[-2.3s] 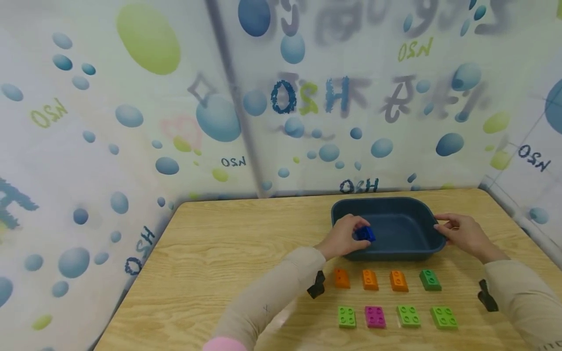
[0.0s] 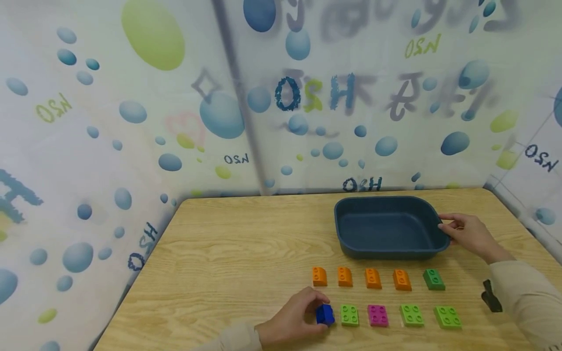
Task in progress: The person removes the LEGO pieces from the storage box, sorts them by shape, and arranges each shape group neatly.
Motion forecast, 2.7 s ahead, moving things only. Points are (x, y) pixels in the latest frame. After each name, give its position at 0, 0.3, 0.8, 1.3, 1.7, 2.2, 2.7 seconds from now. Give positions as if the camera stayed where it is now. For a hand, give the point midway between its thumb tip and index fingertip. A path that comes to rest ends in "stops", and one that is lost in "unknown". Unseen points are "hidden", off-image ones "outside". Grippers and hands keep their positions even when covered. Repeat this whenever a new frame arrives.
left hand: (325, 315) (328, 320) (327, 316) (319, 313) (316, 315) stops

